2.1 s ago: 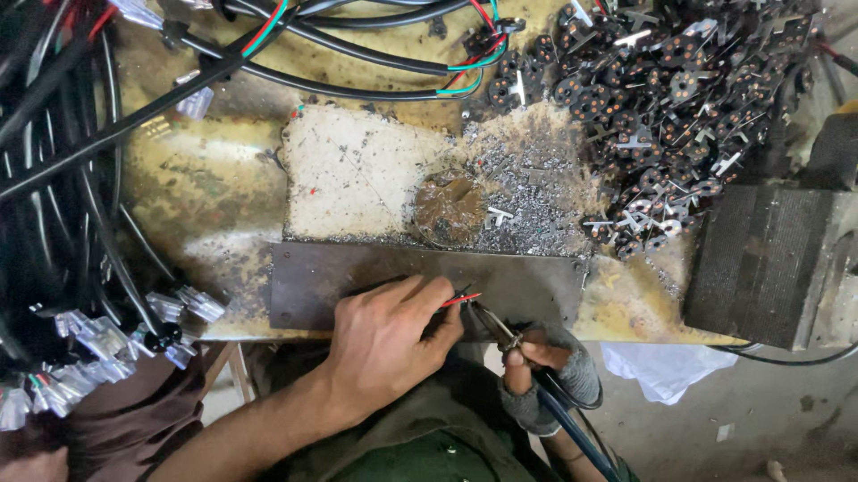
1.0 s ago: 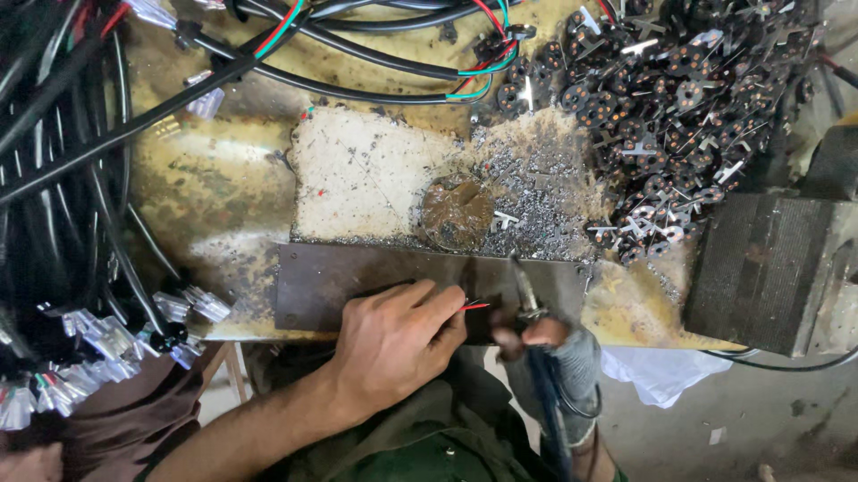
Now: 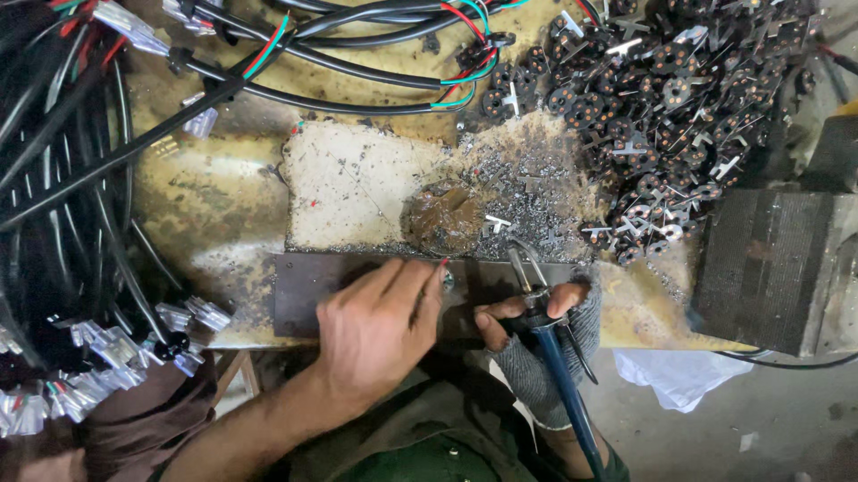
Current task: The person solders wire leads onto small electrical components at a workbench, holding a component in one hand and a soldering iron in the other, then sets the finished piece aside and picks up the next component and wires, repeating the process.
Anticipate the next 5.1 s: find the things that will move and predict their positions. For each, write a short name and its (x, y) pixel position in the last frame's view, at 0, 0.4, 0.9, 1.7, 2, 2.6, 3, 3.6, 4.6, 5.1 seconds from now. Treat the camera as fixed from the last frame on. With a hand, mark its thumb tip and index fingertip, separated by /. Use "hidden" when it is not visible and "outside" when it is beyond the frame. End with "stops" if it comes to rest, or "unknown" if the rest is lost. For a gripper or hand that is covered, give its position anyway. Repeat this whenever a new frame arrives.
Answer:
blue-handled soldering iron: (552, 355) (553, 353) (509, 361) (504, 365) (505, 369) (525, 381) (511, 417) (538, 403) (523, 412) (521, 413)
black cable with red and green leads: (432, 288) (440, 259) (446, 311) (433, 325) (434, 331) (420, 328) (417, 334) (415, 338) (419, 324) (419, 323)
small round black socket component: (446, 280) (445, 291) (444, 302) (448, 313) (446, 320) (444, 309) (442, 306) stops
left hand: (441, 274)/(429, 283) (448, 238)/(432, 248) (449, 315)/(443, 309) (428, 338)/(434, 318) (420, 333)/(429, 311) (440, 318)/(426, 315) (438, 320)/(423, 322) (435, 323)/(422, 321) (431, 321)/(419, 315) (432, 319)/(420, 314)
right hand: (483, 318)/(543, 306) (484, 318)/(532, 307) (520, 306)/(492, 314) (508, 316)/(495, 331) (495, 323)/(493, 331) (490, 347)/(511, 342) (476, 380)/(483, 377) (516, 353)/(526, 339) (494, 360)/(490, 377) (492, 376)/(501, 372)

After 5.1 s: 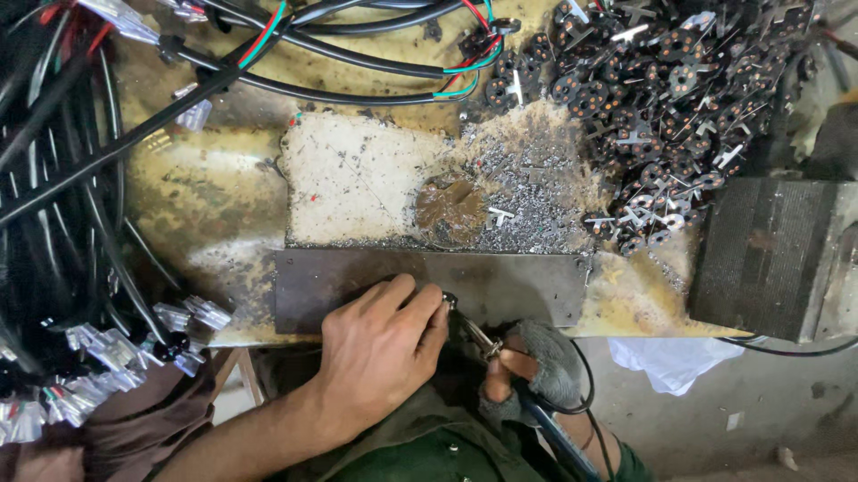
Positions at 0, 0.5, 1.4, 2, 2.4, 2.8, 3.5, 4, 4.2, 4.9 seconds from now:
blue-handled soldering iron: (531, 403) (548, 390) (592, 351) (623, 216) (586, 325) (534, 333) (529, 335) (526, 339) (543, 340) (536, 338)
black cable with red and green leads: (432, 319) (435, 320) (435, 314) (436, 313) (439, 308) (446, 307) (450, 304) (450, 298) (450, 301) (403, 329)
left hand: (444, 314)/(432, 309) (442, 315)/(433, 311) (440, 315)/(431, 311) (437, 314)/(426, 312) (439, 309)/(427, 309) (448, 309)/(435, 308) (451, 307)/(439, 307) (453, 308)/(437, 310) (451, 308)/(438, 307) (415, 358)/(396, 323)
right hand: (501, 368)/(511, 364) (513, 353)/(523, 341) (534, 330)/(536, 301) (596, 179)/(643, 163) (516, 276)/(574, 254) (475, 305)/(527, 288) (473, 300)/(520, 286) (475, 305)/(520, 297) (480, 302)/(532, 288) (483, 305)/(533, 294)

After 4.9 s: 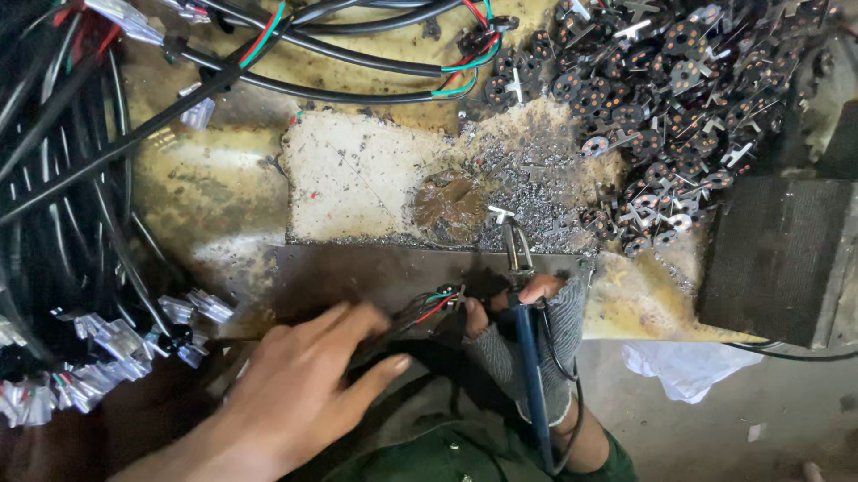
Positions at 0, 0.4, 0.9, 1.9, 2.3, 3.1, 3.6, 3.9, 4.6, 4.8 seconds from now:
blue-handled soldering iron: (527, 339) (536, 350) (527, 348) (552, 352) (551, 357) (549, 348) (529, 339) (526, 341) (533, 397) (530, 399)
black cable with red and green leads: (395, 327) (308, 28) stops
black cable with red and green leads: hidden hidden hidden (411, 342) (429, 344) (409, 331) (419, 239) (417, 298) (427, 308) (426, 309)
small round black socket component: (479, 289) (485, 289) (476, 291) (467, 289) (467, 289) (467, 289) (467, 289) (470, 282) (461, 287) (459, 286)
left hand: (400, 356)/(382, 321) (244, 178)/(248, 99) (109, 252)/(41, 228) (448, 331)/(442, 321) (453, 340)/(445, 336) (456, 323)/(448, 310) (440, 223)/(426, 224) (452, 288)/(438, 289) (456, 299)/(444, 295) (455, 300)/(439, 299)
right hand: (474, 304)/(523, 294) (475, 304)/(530, 299) (477, 311)/(527, 308) (476, 322)/(517, 315) (476, 327)/(532, 306) (479, 307)/(526, 302) (481, 313)/(519, 297) (474, 320)/(522, 297) (508, 344)/(513, 351) (516, 346)/(517, 353)

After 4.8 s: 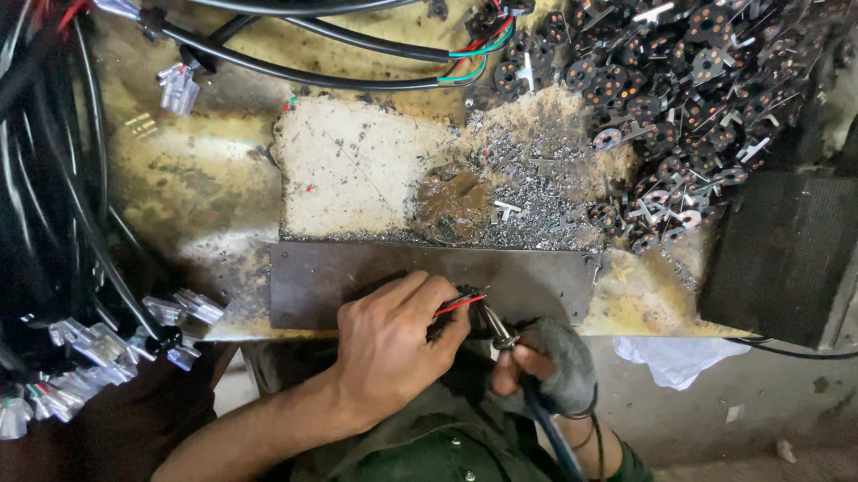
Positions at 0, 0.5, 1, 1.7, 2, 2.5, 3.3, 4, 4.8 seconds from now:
blue-handled soldering iron: (534, 402) (554, 389) (550, 398) (553, 399) (555, 388) (520, 383) (550, 377) (553, 350) (571, 355)
black cable with red and green leads: (433, 317) (431, 317) (431, 315) (432, 312) (433, 312) (434, 309) (438, 311) (442, 315) (450, 287)
small round black socket component: (466, 292) (466, 296) (463, 294) (465, 291) (465, 293) (467, 287) (471, 293) (468, 299) (463, 275)
left hand: (462, 307)/(447, 307) (466, 308)/(446, 304) (464, 306)/(443, 302) (462, 307)/(441, 302) (463, 309)/(442, 305) (464, 307)/(442, 301) (465, 309)/(444, 304) (468, 317)/(454, 303) (463, 279)/(458, 276)
right hand: (520, 348)/(520, 354) (531, 333)/(534, 347) (521, 348)/(532, 350) (523, 354)/(539, 346) (528, 346)/(540, 344) (482, 354)/(501, 338) (503, 333)/(527, 327) (494, 302)/(547, 306) (499, 307)/(563, 303)

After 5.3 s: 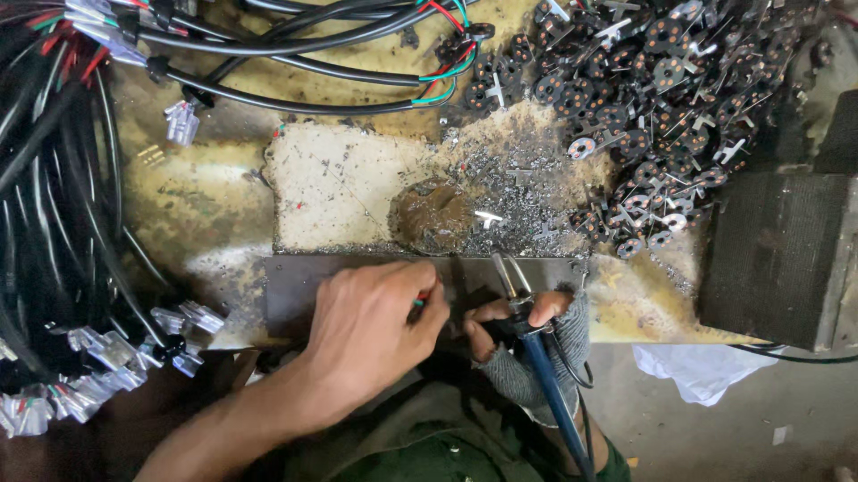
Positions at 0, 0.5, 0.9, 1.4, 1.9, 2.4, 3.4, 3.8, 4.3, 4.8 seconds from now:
blue-handled soldering iron: (539, 357) (490, 364) (499, 365) (512, 380) (507, 405) (535, 399) (531, 403) (530, 406) (546, 379) (592, 235)
black cable with red and green leads: (416, 308) (421, 323) (385, 344) (404, 335) (400, 331) (399, 333) stops
small round black socket component: (427, 293) (427, 304) (427, 305) (427, 311) (419, 307) (419, 305) (419, 306) (420, 307) (418, 312) (417, 315)
left hand: (439, 287)/(418, 291) (429, 324)/(421, 319) (422, 342)/(410, 339) (417, 327)/(411, 314) (412, 327)/(399, 323) (414, 323)/(399, 316) (412, 324)/(398, 318) (414, 324)/(398, 319) (411, 328)/(397, 320) (412, 333)/(397, 322)
right hand: (467, 329)/(525, 315) (499, 317)/(480, 325) (502, 316)/(488, 330) (463, 347)/(502, 317) (482, 369)/(485, 363) (494, 347)/(497, 355) (504, 347)/(506, 353) (487, 352)/(496, 350) (476, 338)/(502, 318) (558, 178)/(596, 163)

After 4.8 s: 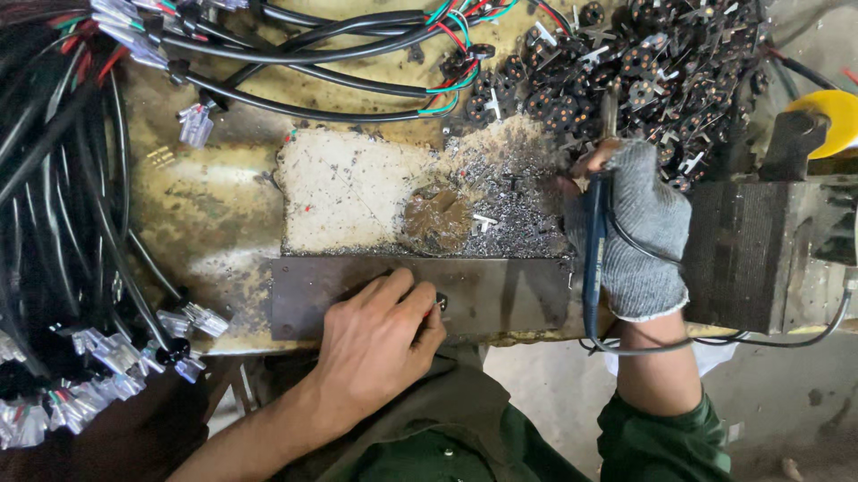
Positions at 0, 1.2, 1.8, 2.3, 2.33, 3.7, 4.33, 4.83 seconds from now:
blue-handled soldering iron: (597, 228) (495, 347) (512, 333) (523, 320) (524, 319) (516, 338) (507, 338) (533, 340)
black cable with red and green leads: (425, 325) (423, 328) (415, 326) (417, 324) (416, 325) (350, 323) (325, 73) (325, 73)
small round black socket component: (441, 303) (439, 308) (434, 303) (435, 301) (435, 301) (427, 303) outside outside
small round black socket component: hidden hidden (472, 285) (476, 270) (476, 274) (456, 293) (456, 288) (448, 289)
left hand: (437, 320)/(423, 309) (431, 320)/(417, 312) (430, 313)/(417, 306) (435, 308)/(418, 307) (435, 307)/(418, 306) (358, 343)/(333, 332) (115, 252)/(73, 267) unknown
right hand: (565, 179)/(600, 165) (503, 294)/(496, 283) (513, 277)/(507, 286) (475, 292)/(516, 280) (473, 294)/(515, 281) (455, 304)/(502, 289) (451, 301)/(497, 293) (496, 316)/(518, 292)

